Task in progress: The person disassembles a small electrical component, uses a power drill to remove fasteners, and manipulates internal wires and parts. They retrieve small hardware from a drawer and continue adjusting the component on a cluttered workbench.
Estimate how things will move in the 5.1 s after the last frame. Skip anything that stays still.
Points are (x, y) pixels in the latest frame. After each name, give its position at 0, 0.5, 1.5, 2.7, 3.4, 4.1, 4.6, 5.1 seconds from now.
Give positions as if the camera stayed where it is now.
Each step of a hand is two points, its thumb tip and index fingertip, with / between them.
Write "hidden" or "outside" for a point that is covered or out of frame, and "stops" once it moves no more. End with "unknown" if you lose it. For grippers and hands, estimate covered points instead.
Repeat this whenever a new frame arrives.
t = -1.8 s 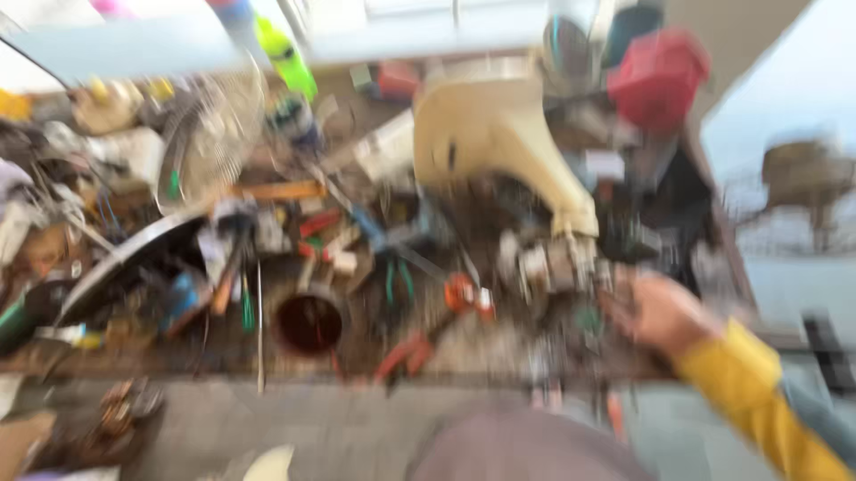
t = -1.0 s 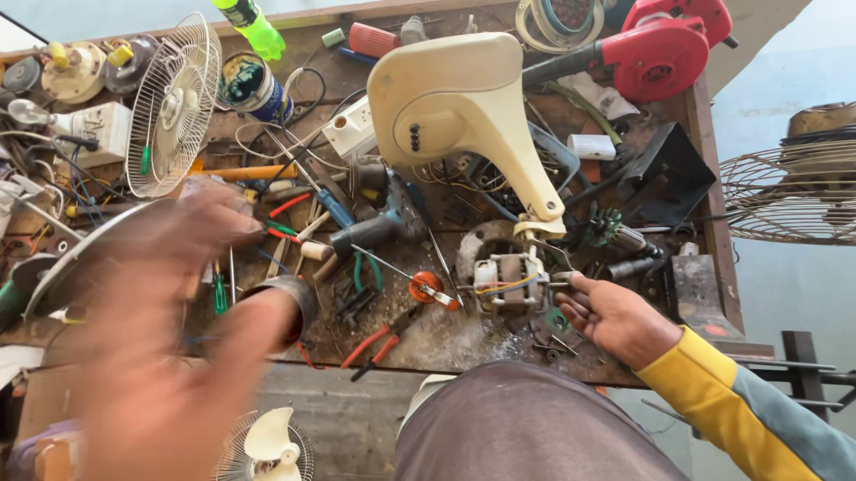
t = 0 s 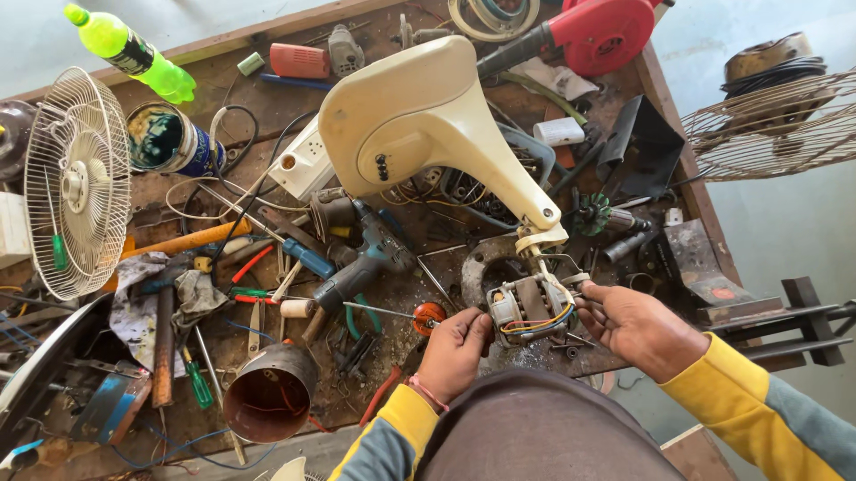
metal fan motor with coloured wires: (528, 306) (529, 307) (538, 308) (547, 259) (552, 277) (556, 282) (543, 279) (525, 293)
small grey fan gearbox: (576, 286) (576, 287) (591, 289) (531, 297) (590, 266) (570, 271) stops
left hand: (490, 319)/(489, 340) (489, 319)/(487, 333) (530, 363)/(496, 272) (529, 306)/(528, 210) (528, 316)/(531, 225) (535, 324)/(547, 238) (498, 308)/(472, 263) (380, 367)/(374, 350)
right hand: (590, 287)/(584, 293) (590, 288)/(582, 297) (596, 285)/(585, 290) (576, 294)/(563, 303) (589, 266)/(585, 280) (573, 272)/(569, 284) (567, 316)/(549, 318) (562, 310)/(548, 307)

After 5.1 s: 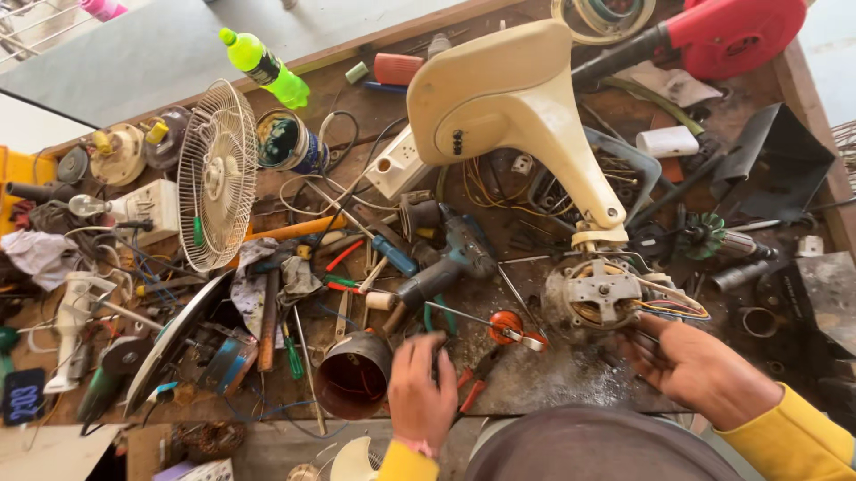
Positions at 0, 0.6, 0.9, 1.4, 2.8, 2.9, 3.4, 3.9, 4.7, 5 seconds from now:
metal fan motor with coloured wires: (599, 295) (598, 283) (621, 277) (654, 264) (660, 261) (658, 261) (664, 261) (661, 258) (670, 256) (683, 253)
grey and blue cordless drill: (448, 265) (451, 240) (457, 229) (535, 319) (612, 303) (618, 305) (634, 307) (608, 303) (618, 301) (613, 306)
left hand: (443, 352)/(439, 335) (450, 264)/(433, 242) (468, 257)/(448, 234) (548, 366)/(558, 330) (643, 359)/(605, 284) (654, 361)/(615, 291) (639, 340)/(611, 308) (616, 328)/(590, 302) (643, 347)/(610, 312) (618, 342)/(605, 309)
right hand: (645, 323)/(628, 318) (619, 310)/(613, 307) (616, 308)/(606, 311) (607, 298)/(599, 307) (600, 293)/(599, 315) (597, 292)/(599, 316) (596, 293)/(599, 317) (595, 295)/(600, 317) (611, 303)/(600, 310) (622, 303)/(610, 303)

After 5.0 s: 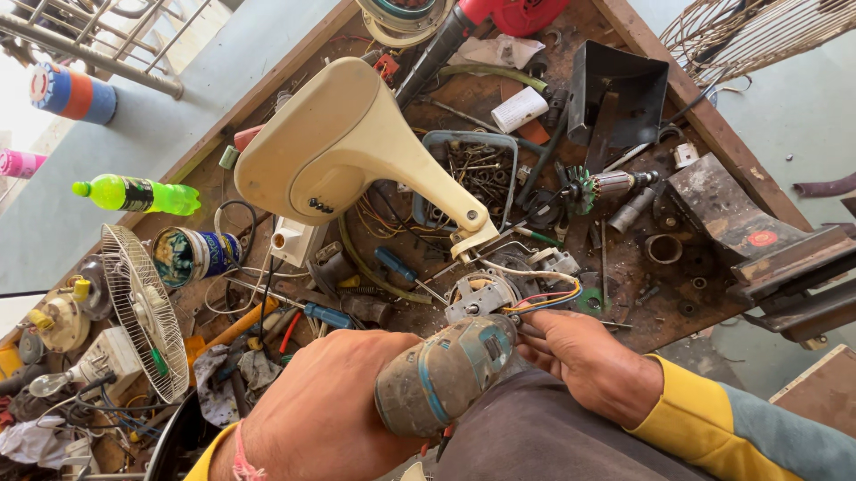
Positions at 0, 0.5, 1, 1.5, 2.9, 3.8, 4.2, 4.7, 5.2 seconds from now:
metal fan motor with coloured wires: (481, 299) (495, 307) (504, 309) (499, 308) (499, 300) (514, 299) (503, 301) (492, 306) (515, 289)
grey and blue cordless drill: (443, 373) (344, 352) (366, 328) (378, 317) (353, 319) (408, 297) (369, 303) stops
left hand: (431, 429)/(425, 388) (348, 397)/(345, 382) (366, 364)/(359, 342) (366, 355)/(356, 337) (350, 366)/(354, 341) (392, 317)/(396, 282) (430, 323)/(435, 300) (407, 313)/(400, 304) (375, 349)/(384, 346)
right hand: (523, 310)/(515, 313) (541, 311)/(528, 317) (546, 313)/(532, 315) (541, 311)/(529, 317) (544, 311)/(532, 326) (542, 316)/(537, 324) (536, 320)/(536, 328) (520, 319)/(534, 320) (538, 323)/(544, 307)

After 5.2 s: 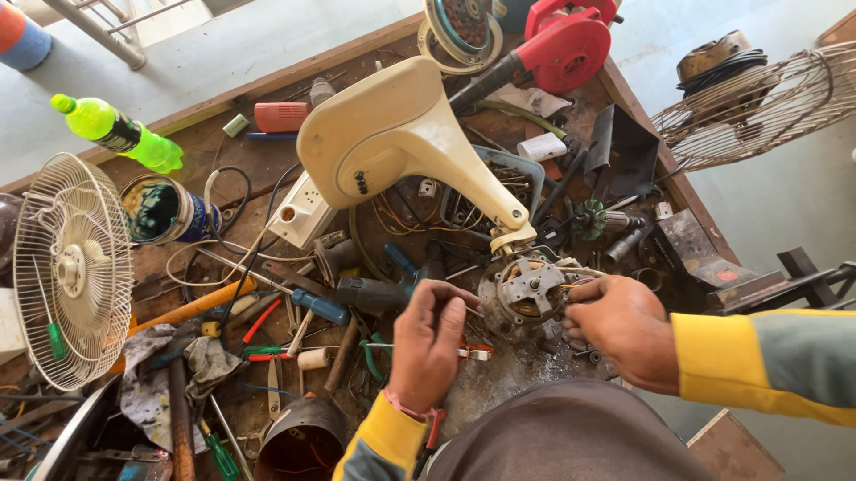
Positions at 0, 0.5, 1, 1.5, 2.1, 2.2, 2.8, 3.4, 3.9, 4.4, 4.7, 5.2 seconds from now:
metal fan motor with coloured wires: (531, 290) (559, 277) (546, 266) (526, 271) (538, 271) (518, 288) (518, 288) (518, 288) (536, 285) stops
left hand: (461, 299)/(466, 298) (581, 291)/(577, 289) (574, 287)/(578, 279) (565, 281)/(568, 269) (603, 272)/(581, 286) (601, 312)/(574, 328) (587, 317)/(572, 300) (561, 327)/(516, 268) (564, 318)/(552, 234) (564, 315)/(556, 237) (564, 312)/(545, 235) (561, 307)/(541, 235)
right hand: (570, 311)/(570, 300) (613, 343)/(606, 350) (625, 348)/(611, 353) (612, 304)/(598, 311) (587, 264)/(580, 274) (593, 266)/(581, 275) (675, 337)/(658, 346) (573, 318)/(555, 310) (563, 309)/(551, 316) (548, 293)/(540, 299) stops

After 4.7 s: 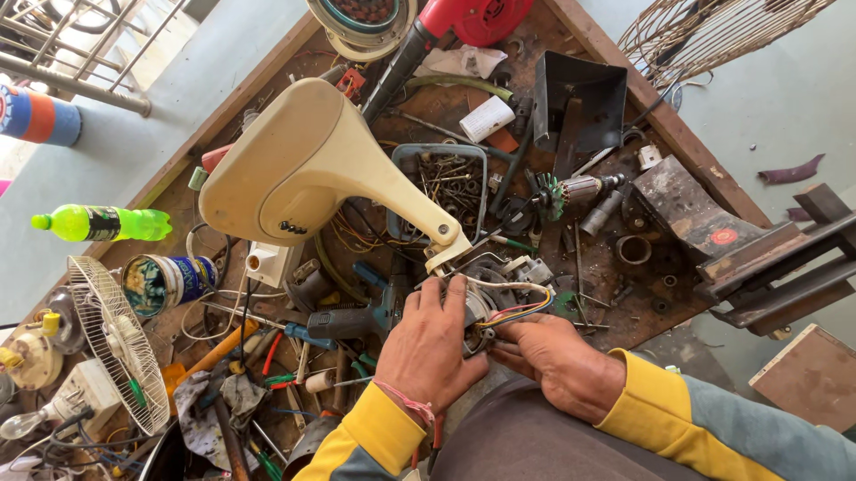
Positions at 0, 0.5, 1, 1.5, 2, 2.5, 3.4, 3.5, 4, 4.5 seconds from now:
metal fan motor with coloured wires: (475, 317) (472, 317) (472, 317) (475, 315) (476, 315) (476, 316) (472, 315) (472, 314) (486, 305) (504, 276)
left hand: (483, 362)/(455, 274) (479, 357)/(452, 274) (481, 357)/(451, 274) (482, 356)/(454, 274) (485, 356)/(457, 274) (487, 356)/(457, 274) (479, 358)/(457, 273) (479, 362)/(456, 273) (344, 432)/(337, 415) (399, 395)/(392, 386)
right hand: (497, 321)/(491, 320) (498, 321)/(489, 321) (497, 322)/(493, 322) (496, 319)/(493, 322) (497, 320)/(492, 320) (498, 317)/(493, 321) (499, 320)/(494, 321) (500, 321)/(494, 321) (530, 304)/(518, 310) (553, 275)/(543, 276)

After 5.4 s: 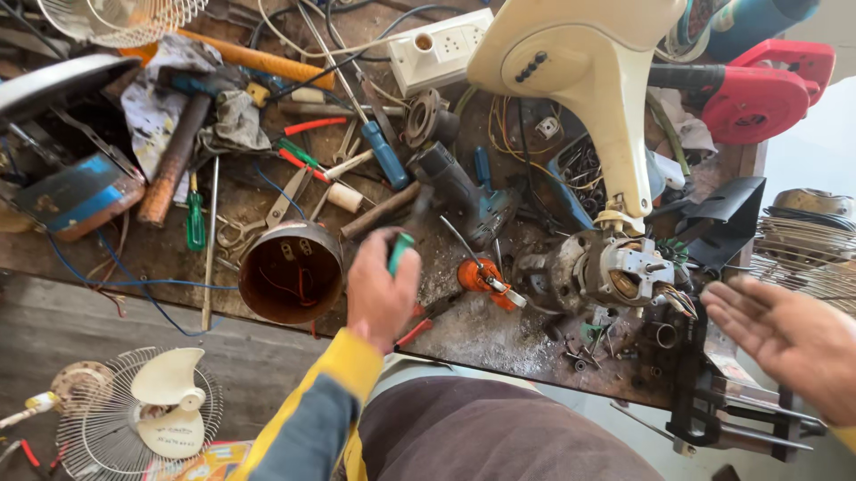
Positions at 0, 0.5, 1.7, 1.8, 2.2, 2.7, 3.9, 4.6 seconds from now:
metal fan motor with coloured wires: (634, 271) (635, 271) (621, 280) (620, 280) (613, 282) (610, 282) (571, 287) (555, 272)
green-handled pliers: (405, 243) (542, 308) (561, 307) (567, 305) hidden hidden (401, 269) hidden
left hand: (407, 253)/(399, 238) (540, 324)/(532, 300) (554, 324)/(538, 306) (556, 327)/(539, 309) (560, 311)/(555, 304) (567, 312)/(562, 311) (419, 281)/(399, 246) (635, 315)/(660, 234)
right hand: (757, 286)/(735, 289) (651, 247)/(658, 265) (617, 253)/(627, 261) (613, 254)/(624, 257) (609, 251)/(619, 256) (599, 254)/(615, 255) (610, 336)/(595, 333) (592, 294)/(580, 294)

